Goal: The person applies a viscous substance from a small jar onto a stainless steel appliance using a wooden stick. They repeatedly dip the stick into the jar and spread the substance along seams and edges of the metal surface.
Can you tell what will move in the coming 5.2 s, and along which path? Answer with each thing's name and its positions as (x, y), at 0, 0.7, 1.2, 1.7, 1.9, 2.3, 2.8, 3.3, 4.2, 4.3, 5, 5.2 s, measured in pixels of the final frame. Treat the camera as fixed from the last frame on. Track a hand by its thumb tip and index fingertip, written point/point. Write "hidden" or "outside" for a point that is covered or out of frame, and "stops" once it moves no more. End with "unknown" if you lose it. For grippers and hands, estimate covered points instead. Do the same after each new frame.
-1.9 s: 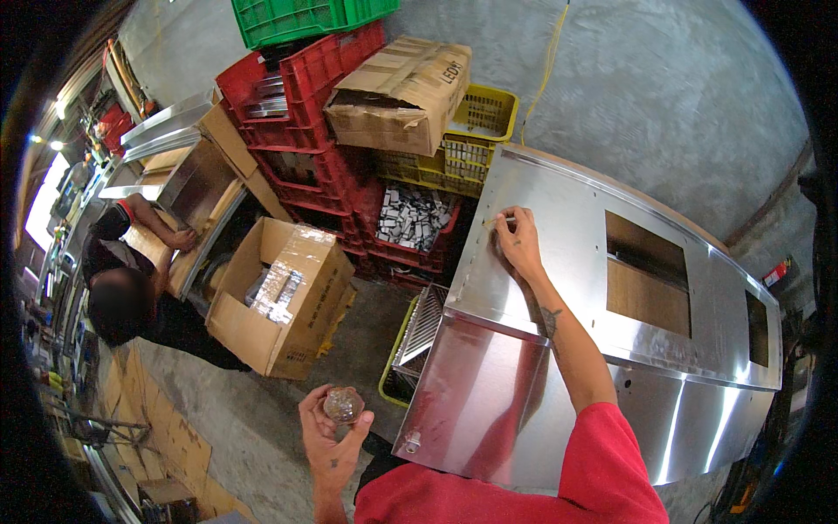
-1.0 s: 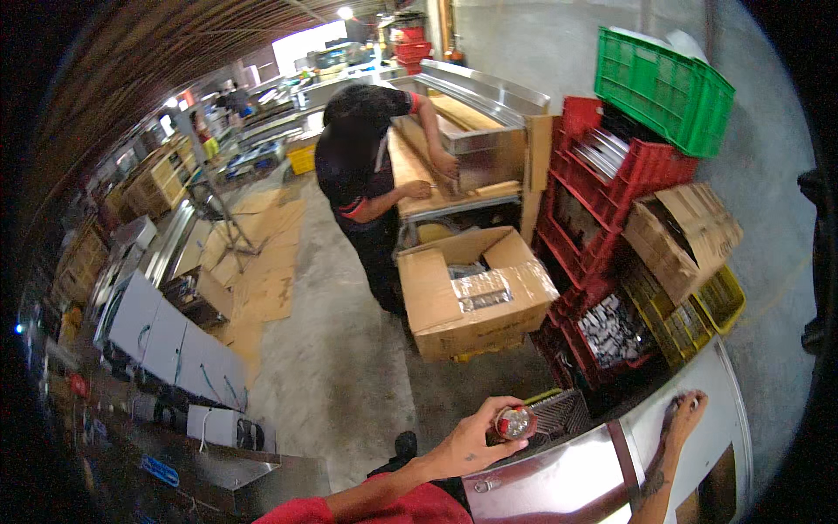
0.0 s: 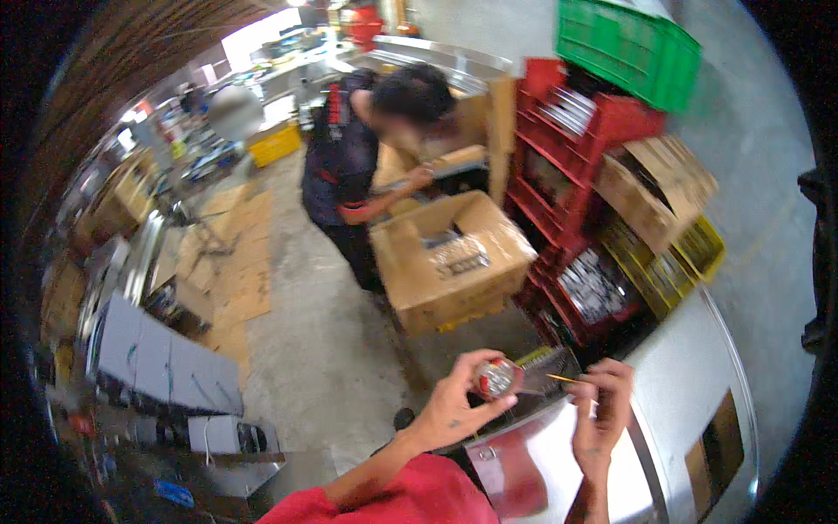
small round jar with red label: (496, 379) (519, 385) (510, 372) (505, 369) (511, 370) (517, 371) (517, 373) (516, 374) (514, 382) (511, 381) (404, 389) (362, 396)
thin wooden stick: (566, 379) (544, 385) (639, 348) (680, 326) (678, 326) (679, 326) (677, 325) (679, 326) (684, 344) (688, 345) (575, 413) (475, 419)
left hand: (511, 402)/(495, 356) (525, 410)/(524, 361) (522, 395)/(511, 348) (517, 391)/(503, 345) (523, 392)/(507, 346) (527, 393)/(515, 348) (530, 394)/(515, 349) (526, 396)/(515, 352) (525, 404)/(515, 361) (522, 403)/(512, 360) (417, 413)/(405, 366) (372, 422)/(365, 376)
right hand: (582, 387)/(588, 380) (543, 402)/(555, 385) (645, 362)/(655, 356) (685, 322)/(686, 326) (683, 322)/(683, 325) (681, 321)/(682, 324) (681, 321)/(682, 324) (681, 323)/(681, 325) (693, 335)/(693, 336) (696, 335)/(694, 337) (594, 404)/(594, 400) (492, 426)/(493, 422)

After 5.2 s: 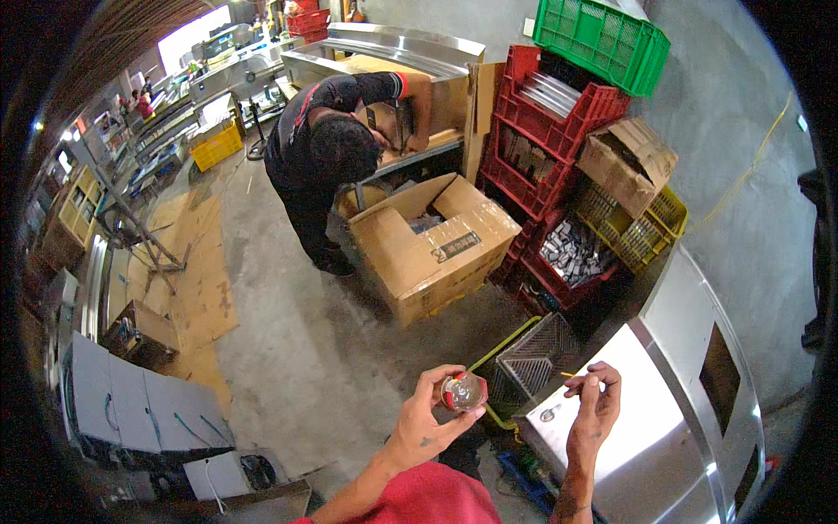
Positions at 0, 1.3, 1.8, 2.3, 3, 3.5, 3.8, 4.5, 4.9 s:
small round jar with red label: (462, 392) (450, 428) (457, 434) (444, 434) (444, 438) (547, 407) (633, 377) (679, 401) (676, 401)
thin wooden stick: (574, 376) (477, 436) (491, 444) (476, 447) (475, 454) (597, 419) (681, 391) (701, 406) (692, 404)
left hand: (482, 414)/(458, 370) (463, 450)/(448, 403) (467, 458)/(458, 408) (459, 457)/(445, 409) (458, 461)/(443, 412) (557, 430)/(550, 380) (634, 402)/(638, 357) (671, 424)/(690, 386) (668, 420)/(686, 386)
right hand: (594, 376)/(589, 374) (488, 441)/(497, 438) (503, 453)/(513, 449) (488, 455)/(498, 451) (495, 462)/(502, 456) (604, 428)/(617, 422) (680, 402)/(691, 397) (697, 417)/(706, 414) (686, 414)/(699, 407)

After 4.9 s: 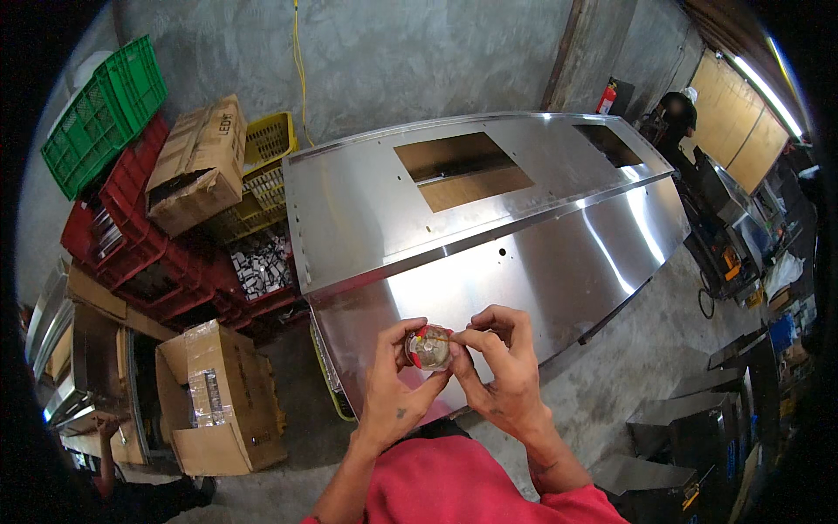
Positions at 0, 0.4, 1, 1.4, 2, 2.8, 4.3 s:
small round jar with red label: (428, 347) (419, 337) (310, 353) (292, 367) (294, 360) (300, 361) (288, 357)
thin wooden stick: (445, 339) (451, 324) (322, 177) (305, 189) (305, 196) (304, 198) (281, 326)
left hand: (449, 367)/(418, 320) (443, 353)/(406, 311) (336, 354)/(290, 341) (317, 363)/(272, 360) (318, 356)/(273, 355) (326, 360)/(279, 353) (313, 356)/(268, 346)
right hand: (454, 351)/(457, 333) (467, 329)/(472, 320) (318, 171)/(322, 175) (302, 182)/(308, 183) (300, 192)/(306, 192) (299, 193)/(304, 193) (297, 316)/(286, 303)

